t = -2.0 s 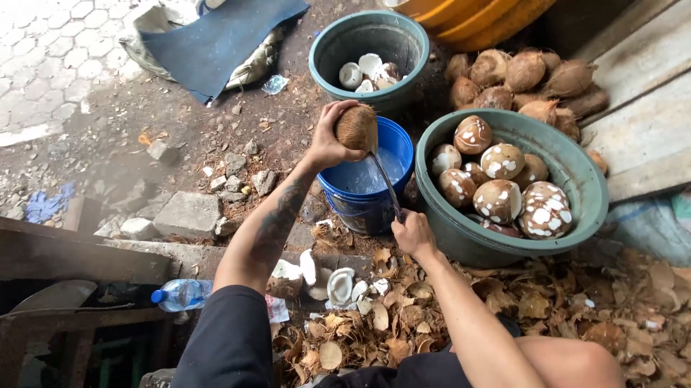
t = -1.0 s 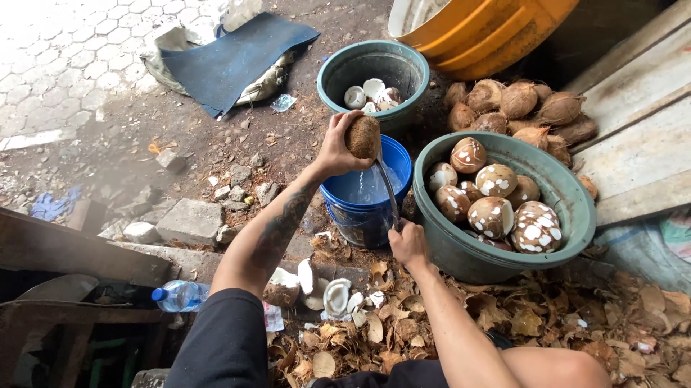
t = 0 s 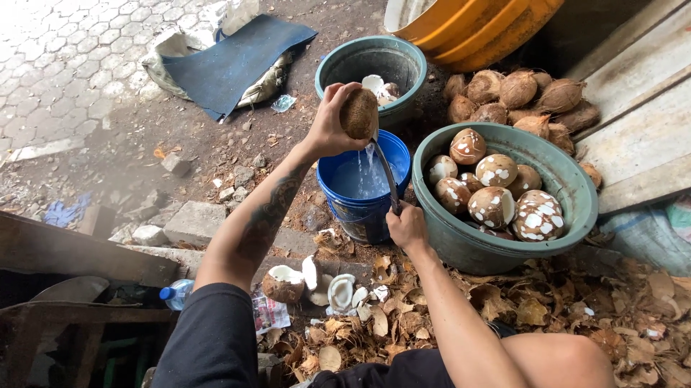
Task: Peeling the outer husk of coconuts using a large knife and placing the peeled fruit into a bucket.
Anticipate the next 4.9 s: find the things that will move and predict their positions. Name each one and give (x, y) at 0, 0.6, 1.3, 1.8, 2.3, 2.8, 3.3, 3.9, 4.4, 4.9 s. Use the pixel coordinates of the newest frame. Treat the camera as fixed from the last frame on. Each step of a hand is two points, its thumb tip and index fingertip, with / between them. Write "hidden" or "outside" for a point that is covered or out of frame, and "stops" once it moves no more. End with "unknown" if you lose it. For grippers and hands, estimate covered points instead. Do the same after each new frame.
brown coconut with white chipped spots: (358, 113) (360, 109) (375, 118) (366, 131) (422, 111) outside outside outside outside outside
large curved knife: (389, 178) (389, 176) (398, 194) (407, 209) (579, 227) outside outside outside outside outside
left hand: (367, 143)/(362, 84) (366, 137)/(365, 79) (367, 146)/(395, 108) (366, 155)/(385, 124) (403, 85)/(406, 82) outside outside outside outside outside
right hand: (392, 212)/(392, 222) (391, 208)/(390, 223) (388, 221)/(387, 228) (393, 227)/(393, 233) (528, 256)/(536, 261) outside outside outside outside outside

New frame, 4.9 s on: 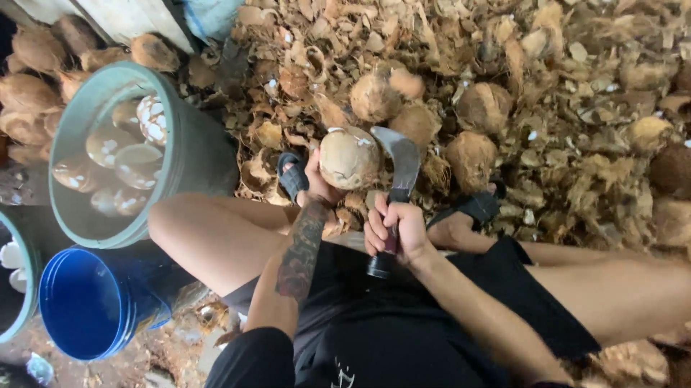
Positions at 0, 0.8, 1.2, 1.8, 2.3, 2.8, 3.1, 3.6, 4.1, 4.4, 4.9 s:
brown coconut with white chipped spots: (350, 157) (345, 165) (329, 159) (346, 162) (349, 158) (354, 155) (358, 154) (346, 155) (351, 166) (353, 169) (341, 166)
large curved knife: (399, 189) (486, 219) (416, 209) (402, 207) (589, 301) (387, 195) (400, 208) (419, 195) (403, 218) (450, 164) (428, 194)
left hand: (313, 145)/(341, 141) (316, 149)/(332, 147) (290, 142)/(317, 135) (309, 146)/(338, 141) (332, 141)/(349, 142) (332, 138)/(348, 134) (350, 144)/(355, 133) (312, 137)/(335, 132) (338, 137)/(345, 139) (334, 147)/(346, 148) (307, 146)/(324, 140)
right hand: (388, 224)/(392, 217) (411, 255)/(429, 266) (412, 237)/(416, 244) (403, 240)/(406, 242) (443, 257)/(462, 261) (386, 245)/(390, 242) (383, 251)/(393, 261) (408, 229)/(417, 235) (390, 236)/(396, 239) (415, 236)/(418, 236) (414, 233)/(423, 250)

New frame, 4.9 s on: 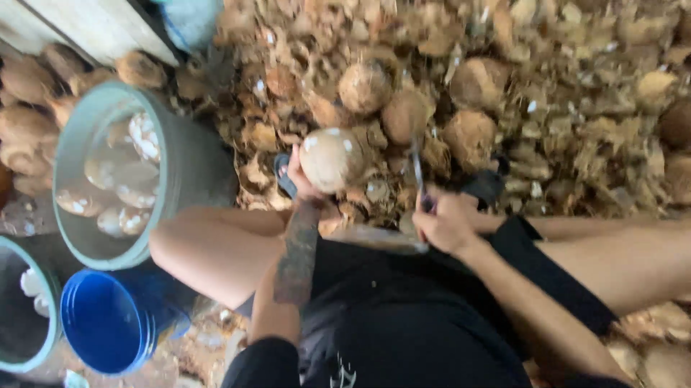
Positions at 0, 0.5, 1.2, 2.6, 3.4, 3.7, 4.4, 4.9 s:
brown coconut with white chipped spots: (331, 160) (327, 151) (334, 144) (340, 154) (337, 147) (340, 154) (331, 153) (329, 150)
large curved knife: (420, 181) (400, 202) (404, 179) (405, 198) (401, 154) (380, 192) (408, 200) (406, 206)
left hand: (295, 143)/(312, 135) (290, 140)/(314, 128) (284, 139)/(319, 121) (314, 140)/(331, 138) (306, 141)/(325, 135) (317, 139)/(335, 134) (296, 135)/(314, 128) (290, 137)/(313, 128)
right hand: (409, 222)/(419, 238) (392, 228)/(398, 235) (401, 222)/(407, 233) (402, 223)/(408, 234) (404, 216)/(408, 216) (388, 219)/(396, 221) (404, 230)/(409, 240) (393, 228)/(396, 239)

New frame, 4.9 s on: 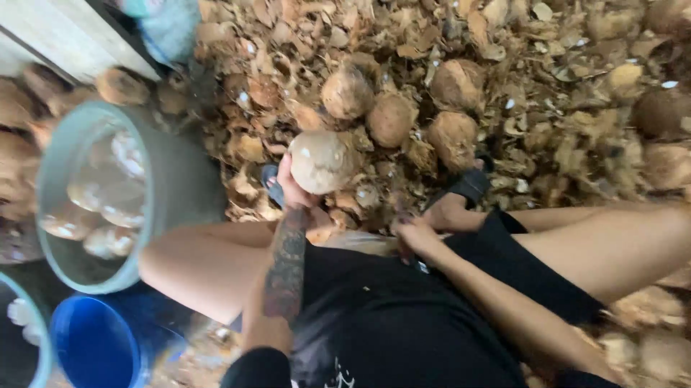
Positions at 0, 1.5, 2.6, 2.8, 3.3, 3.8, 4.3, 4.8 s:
brown coconut with white chipped spots: (321, 162) (324, 164) (333, 164) (332, 166) (329, 167) (338, 165) (341, 160) (347, 171)
large curved knife: (402, 210) (440, 145) (427, 155) (569, 275) (402, 165) (371, 183) (395, 174) (378, 182)
left hand: (280, 153)/(303, 142) (269, 157)/(312, 140) (281, 135)/(319, 125) (304, 150)/(319, 146) (297, 150)/(319, 142) (308, 140)/(328, 148) (300, 150)/(323, 139) (340, 152)/(339, 151)
right hand: (391, 233)/(395, 243) (410, 217)/(418, 215) (392, 216)/(401, 205) (421, 247)/(439, 257) (391, 227)/(397, 229) (390, 231)/(389, 224) (401, 214)/(407, 213) (389, 218)/(394, 194)

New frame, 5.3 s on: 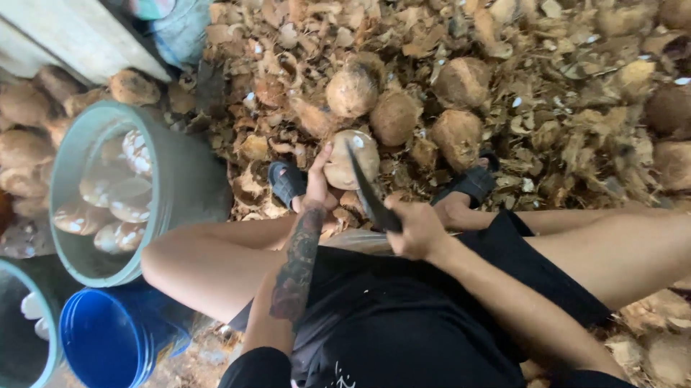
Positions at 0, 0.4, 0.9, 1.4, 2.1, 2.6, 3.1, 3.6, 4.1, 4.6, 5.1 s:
brown coconut with white chipped spots: (351, 160) (355, 164) (340, 165) (339, 170) (340, 162) (335, 167) (335, 171) (345, 172) (349, 190) (266, 146) (75, 201)
large curved knife: (368, 194) (389, 173) (392, 157) (374, 181) (408, 162) (394, 183) (378, 184) (415, 134) (424, 114) hidden hidden
left hand: (329, 141)/(345, 146) (338, 155)/(338, 146) (307, 144)/(332, 140) (308, 147)/(333, 146) (300, 154)/(331, 146) (323, 137)/(312, 172) (324, 148)/(309, 187) (312, 159)/(333, 151) (333, 165)/(346, 177) (233, 137)/(249, 133) (64, 262)/(74, 258)
right hand: (387, 229)/(386, 214) (397, 217)/(401, 204) (390, 210)/(404, 200) (375, 222)/(396, 218) (387, 215)/(394, 222) (402, 211)/(406, 205) (394, 209)/(396, 198) (417, 169)/(426, 152) (420, 140)/(431, 129) (320, 108)/(326, 104) (91, 216)/(62, 190)

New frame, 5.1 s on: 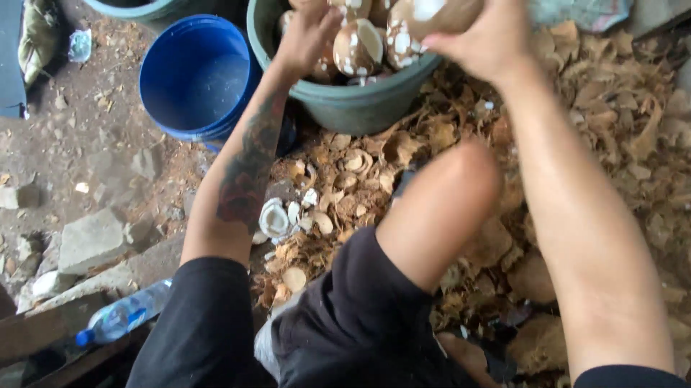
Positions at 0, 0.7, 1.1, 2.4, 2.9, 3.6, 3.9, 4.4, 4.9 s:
brown coconut with white chipped spots: (445, 13) (390, 34) hidden (443, 42) stops
large curved knife: hidden hidden (571, 300) (573, 273) outside (568, 320) (568, 279) hidden hidden
coconut with shaggy husk fibres: (498, 209) (498, 209) (498, 209) (497, 207) (505, 199) (491, 186) (505, 188) (521, 222) (518, 250)
left hand: (337, 15)/(337, 17) (329, 23)/(324, 22) (574, 2)/outside (523, 231)/(531, 197) (512, 186)/(524, 189) (497, 165)/(504, 171) (494, 169)/(521, 168) (532, 205)/(546, 210) (539, 271)/(545, 238)
right hand: (423, 37)/outside (417, 42)/(398, 1) (687, 199)/outside (523, 278)/(531, 278) (607, 335)/(619, 343) (523, 326)/(526, 325) (518, 278)/(527, 278) (579, 289)/(562, 284) (585, 293)/(581, 296)

